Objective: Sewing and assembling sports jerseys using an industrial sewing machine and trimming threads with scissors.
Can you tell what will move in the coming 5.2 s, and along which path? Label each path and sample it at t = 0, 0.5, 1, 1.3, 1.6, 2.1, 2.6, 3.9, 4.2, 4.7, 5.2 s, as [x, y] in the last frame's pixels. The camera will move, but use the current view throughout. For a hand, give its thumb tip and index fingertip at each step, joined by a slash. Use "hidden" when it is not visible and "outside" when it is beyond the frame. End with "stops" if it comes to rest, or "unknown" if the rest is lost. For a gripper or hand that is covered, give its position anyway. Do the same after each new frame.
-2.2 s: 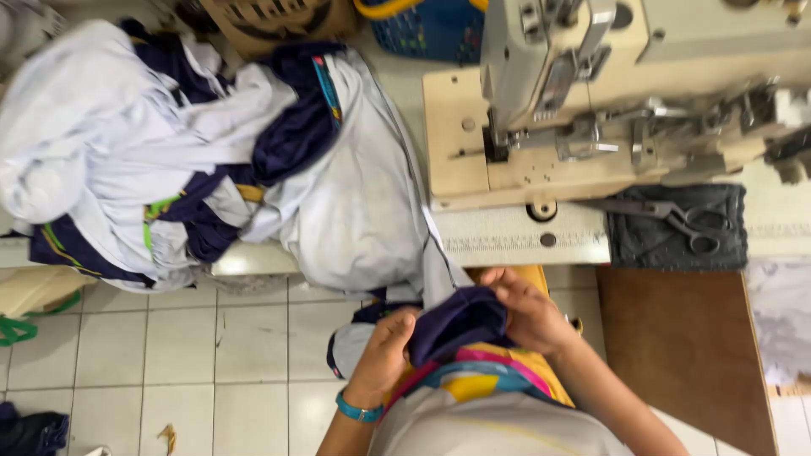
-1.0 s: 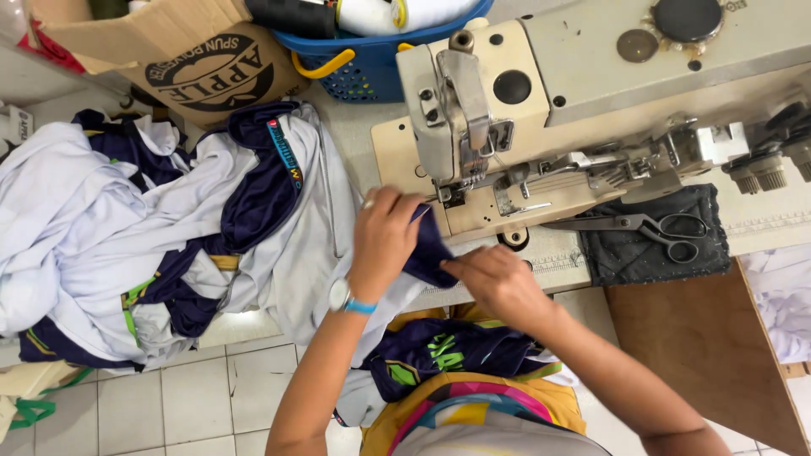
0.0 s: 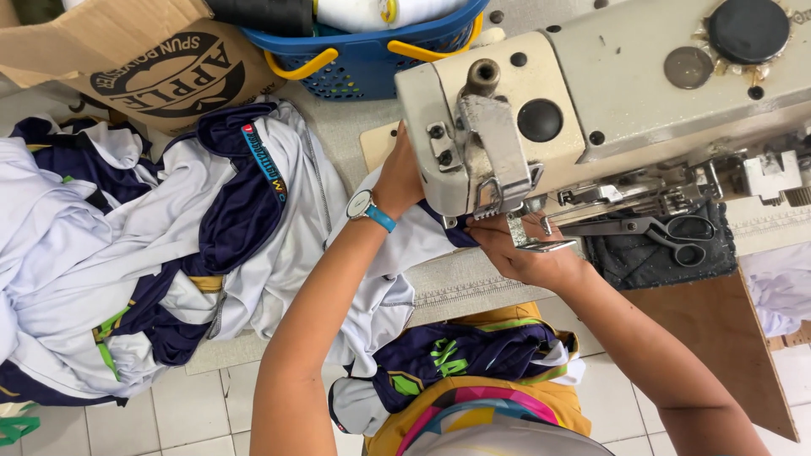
white jersey with navy collar and cuffs: [302, 234] [290, 246] [304, 246] [280, 251] [277, 257] [296, 269] [302, 241] [269, 255] [284, 257] [302, 237] [301, 234]
left hand: [471, 166]/[454, 118] [445, 181]/[439, 148] [424, 251]/[421, 250] [404, 232]/[399, 218] [416, 240]/[404, 236] [485, 314]/[462, 310] [468, 288]/[475, 280] [393, 231]/[388, 226] [450, 299]/[445, 294] [468, 296]/[476, 285] [440, 270]/[451, 242]
right hand: [481, 242]/[470, 238] [478, 245]/[471, 244] [479, 238]/[475, 232] [466, 250]/[474, 225] [467, 249]/[473, 229] [473, 303]/[473, 299] [493, 308]/[488, 301] [455, 253]/[468, 233] [456, 287]/[452, 275] [488, 312]/[483, 305] [466, 261]/[464, 254]

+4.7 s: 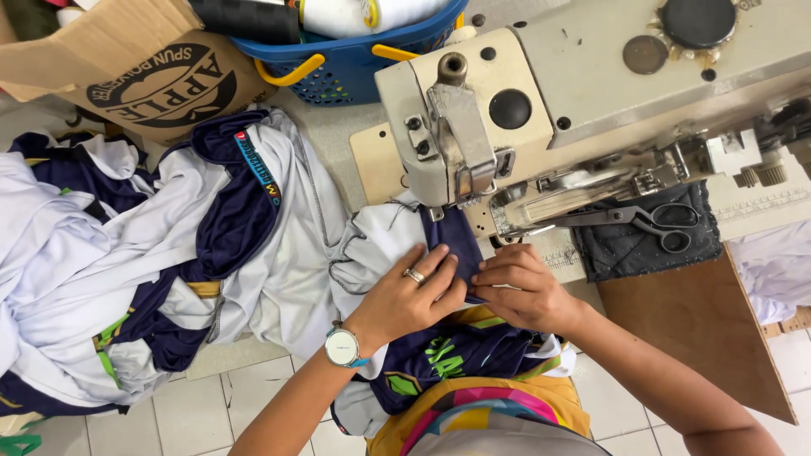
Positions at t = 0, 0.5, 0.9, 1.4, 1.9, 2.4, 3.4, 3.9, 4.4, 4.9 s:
white jersey with navy collar and cuffs: [294, 234] [294, 232] [274, 241] [267, 253] [289, 254] [293, 235] [274, 249] [295, 259] [296, 264] [293, 268]
black-handled metal scissors: [634, 217] [634, 217] [634, 217] [634, 217] [634, 217] [634, 217] [634, 217] [647, 225] [508, 277] [546, 273]
left hand: [457, 287]/[465, 275] [430, 263]/[440, 236] [372, 193]/[375, 188] [380, 226]/[372, 225] [451, 289]/[447, 270] [443, 273]/[450, 262] [380, 225]/[383, 213] [400, 252]/[397, 249] [417, 292]/[416, 290] [405, 233]/[395, 253]
right hand: [478, 301]/[473, 294] [455, 253]/[452, 246] [453, 239]/[453, 226] [445, 241]/[451, 222] [467, 294]/[468, 290] [465, 280]/[462, 276] [514, 264]/[503, 261] [590, 235]/[580, 217] [461, 285]/[474, 272] [489, 274]/[493, 263]

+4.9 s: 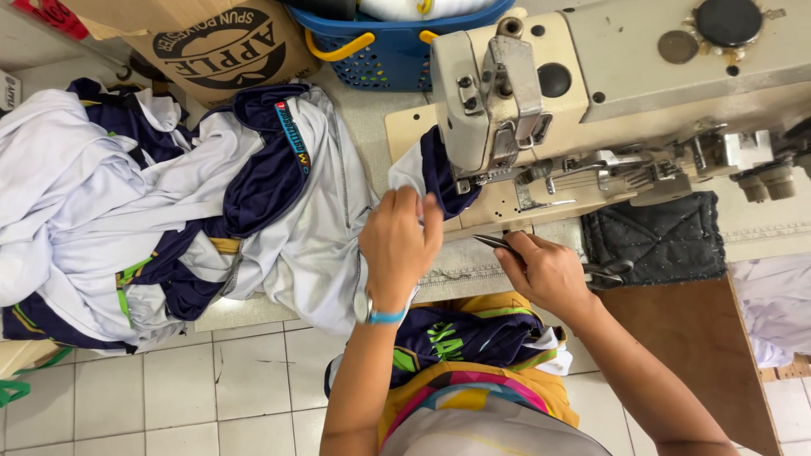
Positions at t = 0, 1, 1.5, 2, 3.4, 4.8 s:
white jersey with navy collar and cuffs: [323, 215] [321, 214] [331, 216] [331, 197] [327, 176] [314, 199]
black-handled metal scissors: [555, 260] [525, 244] [646, 230] stops
left hand: [430, 197]/[418, 217] [419, 223]/[419, 213] [473, 268]/[484, 263] [390, 262]/[366, 259] [461, 233]/[465, 212] [444, 163]/[447, 154]
right hand: [501, 255]/[506, 246] [471, 236]/[468, 235] [546, 267]/[552, 237] [493, 243]/[479, 240] [484, 208]/[478, 199] unknown

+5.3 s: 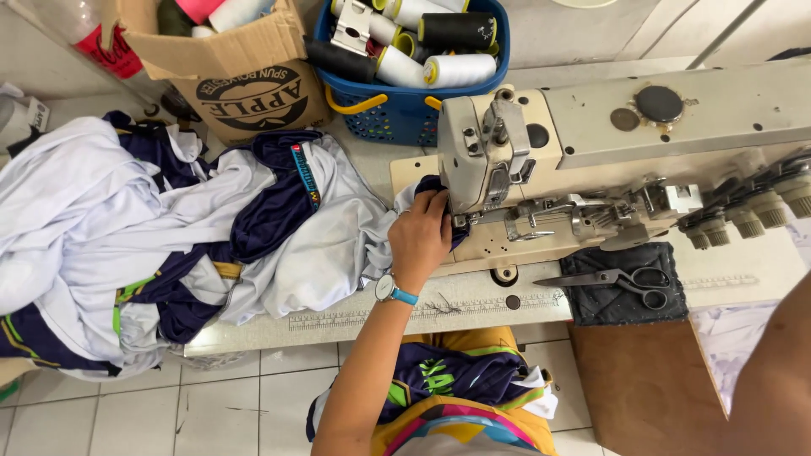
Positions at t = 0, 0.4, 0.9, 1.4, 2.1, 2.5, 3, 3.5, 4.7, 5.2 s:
white jersey with navy collar and cuffs: [317, 228] [318, 224] [321, 222] [317, 224] [319, 224] [321, 219] [299, 220] [303, 229] [288, 239] [263, 226]
black-handled metal scissors: [616, 277] [616, 277] [614, 277] [602, 318] [499, 303] [509, 312] [505, 320] [632, 278] [621, 274] [621, 274]
left hand: [446, 215]/[446, 196] [430, 176]/[426, 168] [401, 239]/[393, 215] [433, 265]/[432, 253] [433, 271]/[433, 244] [430, 269]/[424, 249] [426, 304]/[419, 271] [221, 252]/[221, 247] [199, 253]/[205, 249] [338, 272]/[316, 271]

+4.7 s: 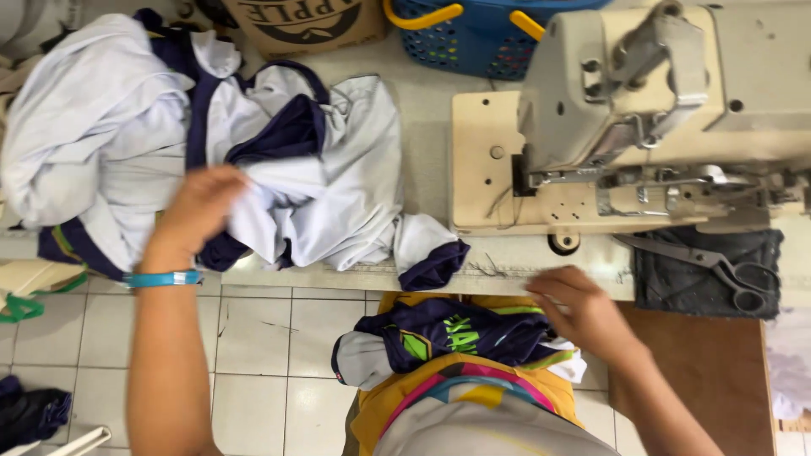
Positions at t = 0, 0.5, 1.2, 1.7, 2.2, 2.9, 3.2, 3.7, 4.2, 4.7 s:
white jersey with navy collar and cuffs: [332, 177] [309, 165] [345, 177] [349, 183] [344, 178] [338, 180] [337, 183] [343, 179] [356, 179] [366, 171]
left hand: [240, 184]/[246, 180] [387, 225]/[363, 221] [485, 309]/[469, 300] [471, 318]/[468, 320] [483, 326]/[467, 312] [404, 306]/[394, 288] [406, 316]/[386, 309] [434, 319]/[427, 308] [425, 293]/[431, 283] [498, 197]/[497, 179]
right hand: [533, 299]/[527, 289] [526, 263]/[525, 251] [495, 295]/[480, 294] [487, 238]/[482, 229] [480, 311]/[484, 315] [505, 278]/[495, 284] [504, 280]/[485, 283] [481, 308]/[489, 278] [493, 294]/[486, 280] [546, 263]/[528, 259]

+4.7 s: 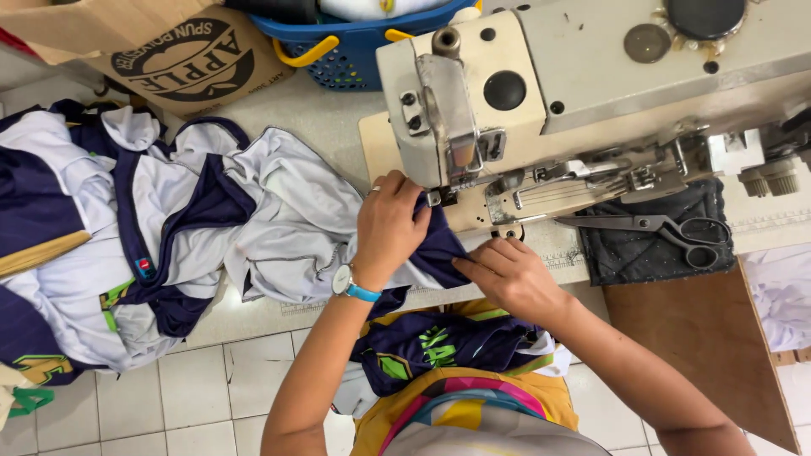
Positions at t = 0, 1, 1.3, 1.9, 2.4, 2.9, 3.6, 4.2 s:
white jersey with navy collar and cuffs: [279, 215] [269, 209] [264, 209] [260, 213] [260, 216] [274, 216] [280, 205] [253, 212]
left hand: [425, 207]/[418, 191] [453, 147]/[444, 134] [434, 153]/[426, 141] [409, 247]/[401, 253] [411, 247]/[407, 248] [442, 245]/[442, 242] [418, 230]/[437, 216] [398, 235]/[394, 242]
right hand: [475, 267]/[459, 266] [458, 226]/[452, 230] [460, 225]/[456, 231] [456, 246]/[461, 233] [450, 245]/[457, 233] [468, 273]/[463, 272] [454, 233]/[452, 236] [453, 226]/[455, 211]

